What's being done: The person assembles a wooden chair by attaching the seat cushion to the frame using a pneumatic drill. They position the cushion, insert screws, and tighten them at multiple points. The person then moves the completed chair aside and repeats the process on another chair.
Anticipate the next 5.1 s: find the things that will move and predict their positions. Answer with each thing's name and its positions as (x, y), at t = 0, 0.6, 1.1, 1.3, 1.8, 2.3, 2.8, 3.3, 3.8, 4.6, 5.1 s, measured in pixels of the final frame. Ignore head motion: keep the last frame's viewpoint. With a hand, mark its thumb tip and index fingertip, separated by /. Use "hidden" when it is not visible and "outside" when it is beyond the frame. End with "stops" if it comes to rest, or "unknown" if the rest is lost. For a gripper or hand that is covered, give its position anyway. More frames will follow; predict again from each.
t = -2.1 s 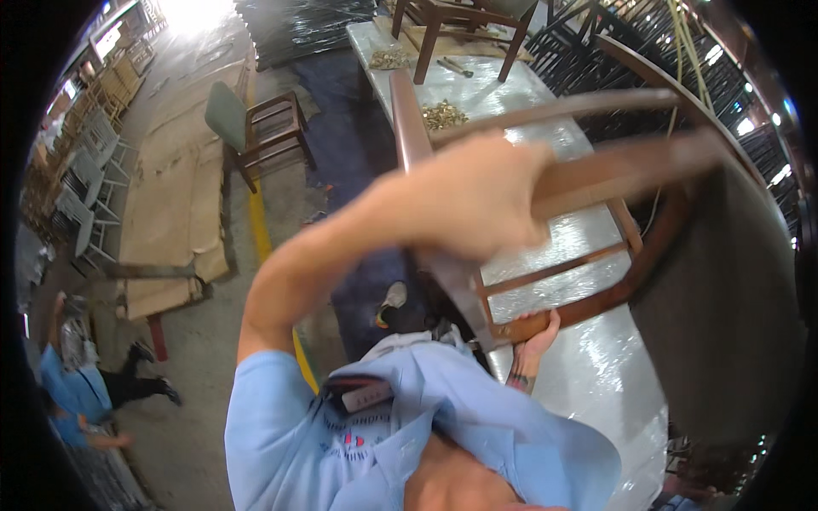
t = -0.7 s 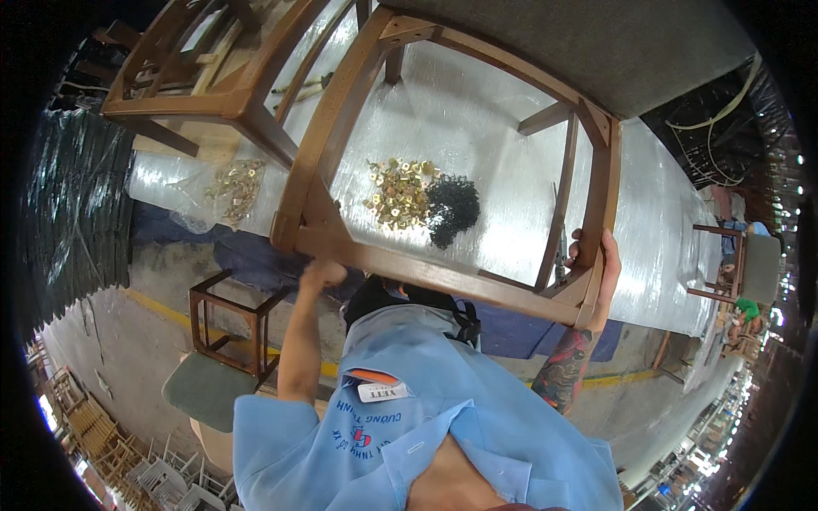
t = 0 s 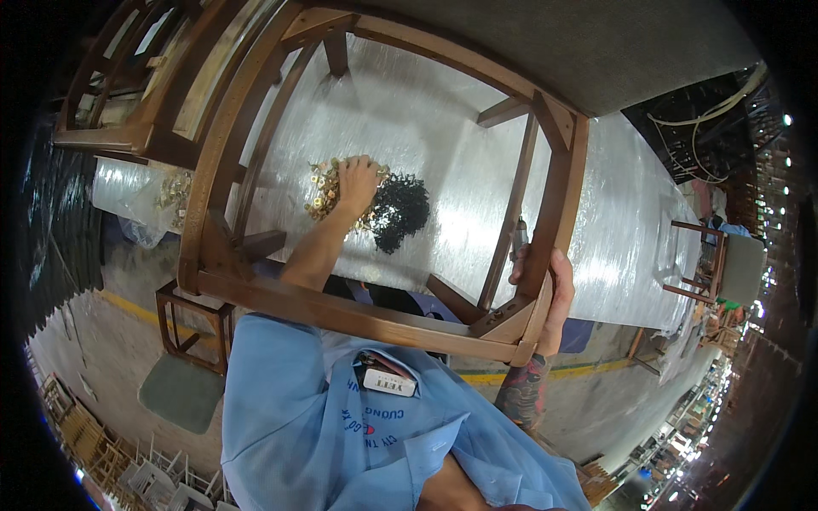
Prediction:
pneumatic screwdriver with air hose: (519, 240) (519, 240) (519, 240) (519, 240) (519, 240) (519, 240) (519, 240) (519, 240) (519, 240) (519, 240) (515, 257)
small brass bracket: hidden hidden hidden hidden hidden (270, 98) (311, 4) outside outside stops
small brass bracket: hidden hidden hidden hidden (285, 132) (279, 76) (476, 50) (479, 49) (462, 41) stops
small brass bracket: hidden hidden hidden hidden hidden (239, 116) (236, 98) (233, 76) (231, 48) (585, 122) (585, 119)
handful of black screws: hidden hidden hidden hidden hidden hidden hidden hidden hidden (393, 228) (398, 212)
left hand: (377, 176)/(375, 168) (375, 193)/(378, 195) (330, 255)/(345, 265) (341, 223)/(362, 234) (198, 267)/(218, 252) (251, 90)/(276, 80) (303, 7)/(302, 7) outside/(306, 5) (258, 52)/(271, 17) (395, 252)/(395, 232) (398, 216)/(395, 211)
right hand: (562, 250)/(535, 239) (577, 268)/(591, 255) (347, 281)/(333, 260) (348, 244)/(341, 226) (307, 116)/(301, 121) (305, 72)/(315, 60) (477, 48)/(486, 57) (474, 45)/(488, 56) (240, 79)/(274, 37) (583, 118)/(582, 124) (525, 236)/(528, 246)

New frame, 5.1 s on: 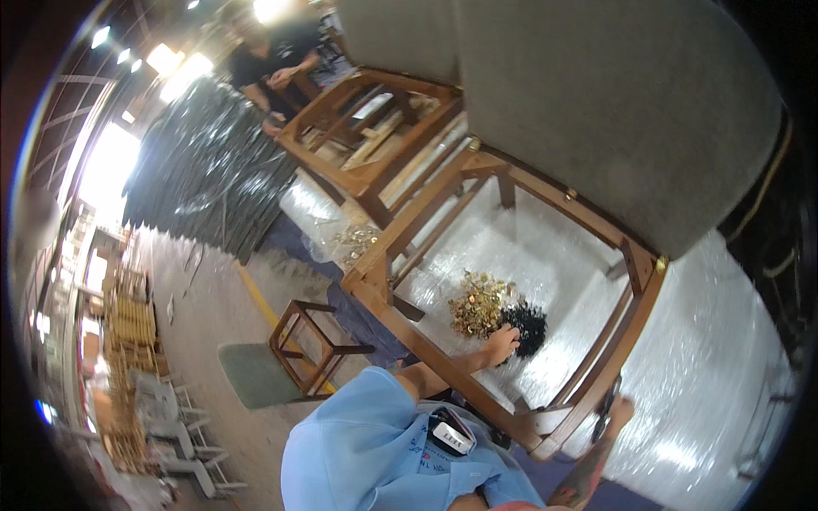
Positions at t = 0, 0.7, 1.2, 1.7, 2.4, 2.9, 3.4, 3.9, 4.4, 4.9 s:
pneumatic screwdriver with air hose: (606, 406) (611, 388) (610, 387) (610, 387) (589, 426) (628, 441) (538, 467) (363, 315) (358, 284) (356, 277)
handful of black screws: (516, 336) (520, 329) (526, 321) (529, 324) hidden hidden (396, 194) (409, 196) (410, 194) (411, 185)
left hand: (516, 340)/(515, 336) (517, 321)/(521, 329) (529, 307)/(527, 319) (531, 314)/(533, 322) (485, 351)/(480, 363) (348, 313)/(344, 338) (390, 170)/(399, 173) (413, 162)/(430, 177) (423, 162)/(434, 177) (420, 149)/(433, 163)
right hand: (622, 388)/(623, 400) (598, 386)/(611, 389) (596, 383)/(608, 393) (595, 385)/(610, 392) (606, 416)/(594, 413) (638, 442)/(651, 412) (586, 487)/(598, 452) (388, 336)/(405, 300) (372, 297)/(395, 273) (375, 296)/(395, 270)

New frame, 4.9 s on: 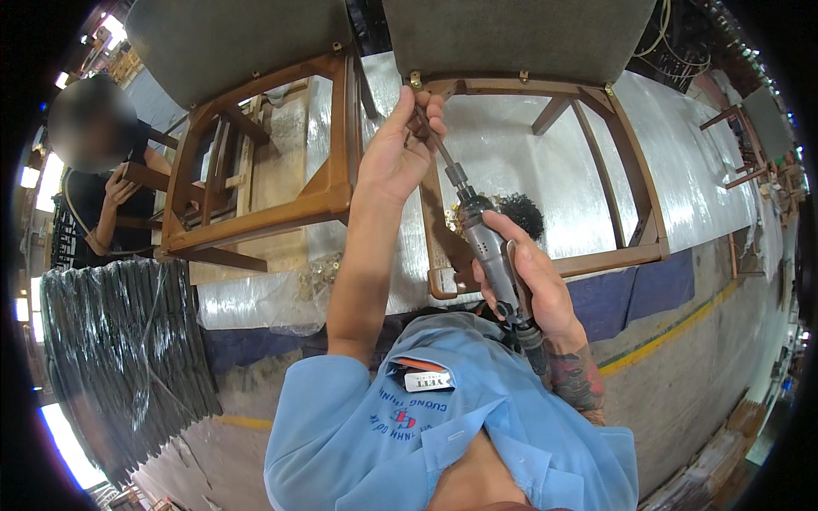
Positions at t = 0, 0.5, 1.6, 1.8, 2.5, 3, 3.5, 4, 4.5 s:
pneumatic screwdriver with air hose: (486, 245) (473, 227) (447, 184) (445, 181) (446, 173) (441, 159) (440, 158) (476, 185) (607, 249)
left hand: (403, 90)/(424, 98) (380, 93)/(407, 112) (416, 87)/(419, 104) (416, 86)/(418, 105) (412, 85)/(421, 109) (414, 84)/(423, 107) (412, 84)/(424, 104) (391, 144)/(411, 147) (392, 123)/(387, 118)
right hand: (522, 244)/(485, 217) (501, 211)/(469, 190) (461, 154)/(441, 138) (460, 151)/(440, 137) (465, 140)/(447, 157) (447, 123)/(434, 143) (446, 122)/(433, 139) (483, 146)/(464, 156) (617, 229)/(599, 242)

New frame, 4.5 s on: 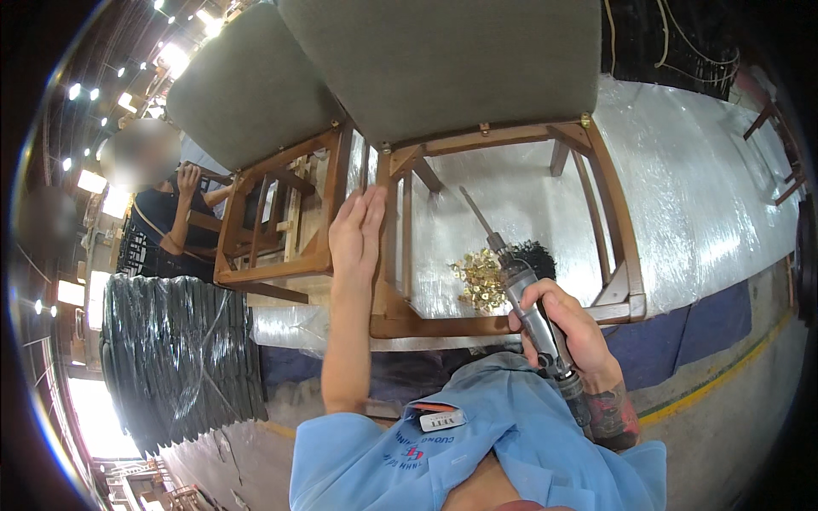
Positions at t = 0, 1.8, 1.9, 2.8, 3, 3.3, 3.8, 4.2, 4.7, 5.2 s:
pneumatic screwdriver with air hose: (533, 313) (650, 300) (649, 300) (636, 241) (636, 234) (630, 229) (624, 213) (618, 204) (612, 200) (586, 263)
left hand: (360, 198)/(366, 190) (569, 151)/(570, 154) (567, 148)/(569, 154) (569, 132)/(565, 154) (581, 127)/(573, 147) (582, 128)/(572, 144) (576, 125)/(567, 144) (577, 122)/(571, 138) (570, 127)/(566, 146) (510, 170)/(502, 159)
right hand: (547, 292)/(525, 305) (665, 281)/(643, 292) (664, 281)/(642, 292) (647, 211)/(625, 215) (646, 204)/(625, 209) (637, 198)/(615, 204) (629, 178)/(609, 187) (622, 168)/(608, 182) (614, 159)/(599, 170) (588, 244)/(570, 253)

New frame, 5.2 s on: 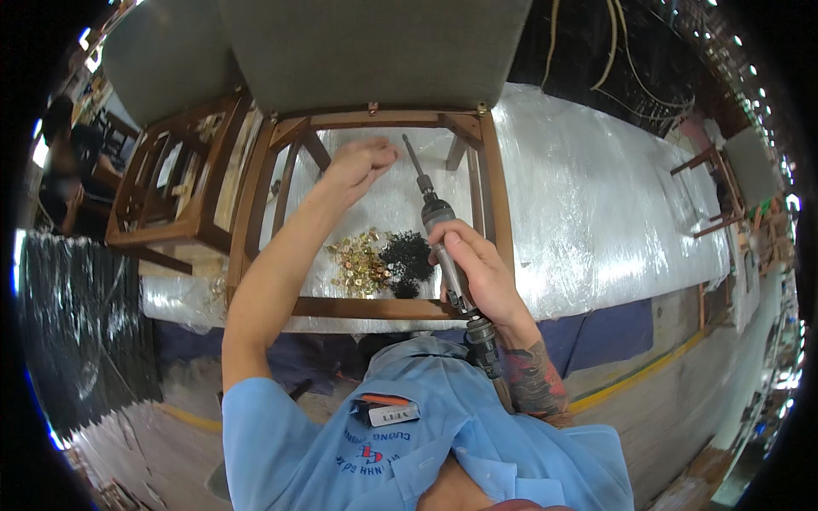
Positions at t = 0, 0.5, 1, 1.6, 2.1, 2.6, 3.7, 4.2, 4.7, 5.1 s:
pneumatic screwdriver with air hose: (447, 255) (454, 248) (453, 250) (446, 255) (440, 255) (406, 239) (383, 204) (383, 197) (374, 201) (377, 194)
small brass bracket: (373, 107) (373, 107) (373, 107) (373, 107) (373, 107) hidden (391, 104) (391, 103) hidden hidden
handful of black screws: hidden hidden (381, 156) (385, 136) (386, 130) (383, 110) hidden hidden hidden hidden
left hand: (392, 154)/(389, 143) (394, 147)/(385, 160) (384, 152)/(386, 146) (389, 130)/(393, 133) (387, 119)/(393, 131) (378, 102)/(389, 110) (395, 112)/(390, 126) (394, 114)/(387, 130) (392, 107)/(385, 125) (397, 108)/(394, 129)
right hand: (452, 235)/(431, 243) (468, 234)/(446, 239) (465, 238)/(441, 242) (455, 243)/(431, 250) (447, 250)/(425, 255) (410, 224)/(389, 227) (388, 168)/(372, 176) (388, 157)/(372, 167) (379, 165)/(366, 173) (379, 153)/(372, 163)

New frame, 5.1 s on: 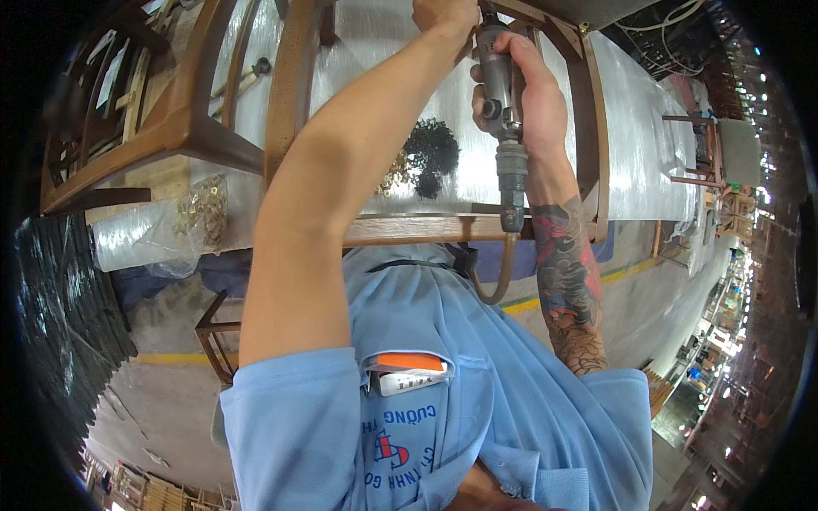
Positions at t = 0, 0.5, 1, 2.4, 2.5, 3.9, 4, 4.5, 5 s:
pneumatic screwdriver with air hose: (498, 87) (497, 80) (531, 130) (675, 172) (679, 177) (665, 192) (664, 192) (654, 191) (674, 190)
handful of black screws: hidden hidden hidden (420, 165) (419, 164) (427, 160) (427, 158) (428, 156) (450, 136)
left hand: outside/(455, 8) outside/(458, 10) (525, 7)/(522, 43) (424, 173)/(420, 168) (421, 161)/(418, 161) (424, 146)/(432, 138) (425, 146)/(431, 137) (416, 144)/(429, 136) (451, 119)/(458, 116)
right hand: (518, 42)/(496, 48) (514, 42)/(491, 46) (583, 112)/(553, 73) (705, 177)/(695, 153) (709, 186)/(699, 161) (666, 200)/(657, 164) (664, 198)/(654, 164) (646, 193)/(633, 163) (679, 199)/(670, 161)

